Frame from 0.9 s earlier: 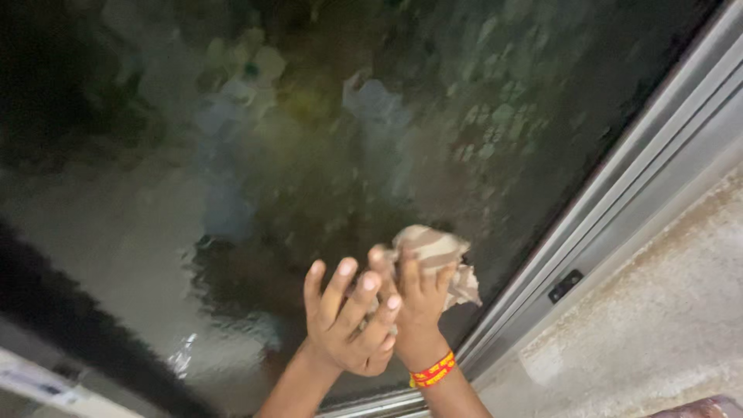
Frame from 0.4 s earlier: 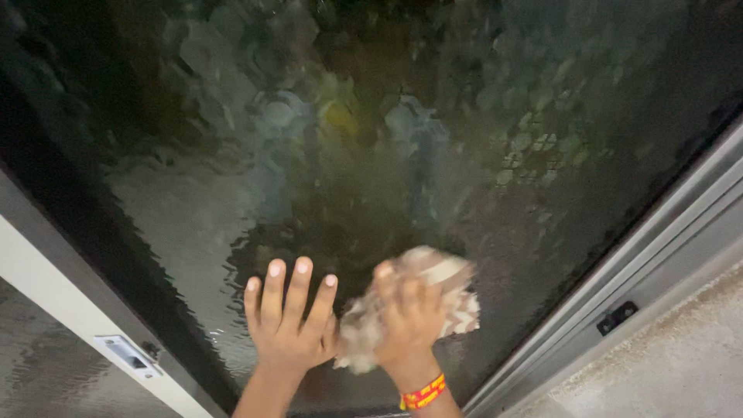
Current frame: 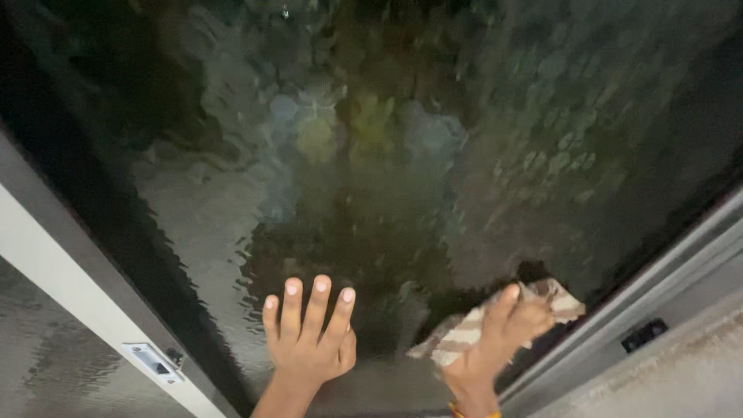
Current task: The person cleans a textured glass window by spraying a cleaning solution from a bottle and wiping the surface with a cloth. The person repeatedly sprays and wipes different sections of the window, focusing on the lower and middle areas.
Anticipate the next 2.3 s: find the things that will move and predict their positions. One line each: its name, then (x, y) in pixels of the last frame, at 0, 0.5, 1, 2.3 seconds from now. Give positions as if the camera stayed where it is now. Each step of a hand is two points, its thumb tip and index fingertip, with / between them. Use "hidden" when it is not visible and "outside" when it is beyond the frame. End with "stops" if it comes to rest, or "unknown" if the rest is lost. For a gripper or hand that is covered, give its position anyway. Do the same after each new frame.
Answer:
brown and beige striped cloth: (497, 320) (438, 322) (372, 271) (484, 348)
left hand: (339, 315)/(349, 287) (288, 320)/(289, 289) (279, 349)/(285, 310) (340, 360)/(356, 327)
right hand: (454, 325)/(512, 296) (422, 309)/(473, 291) (343, 276)/(385, 239) (444, 340)/(513, 317)

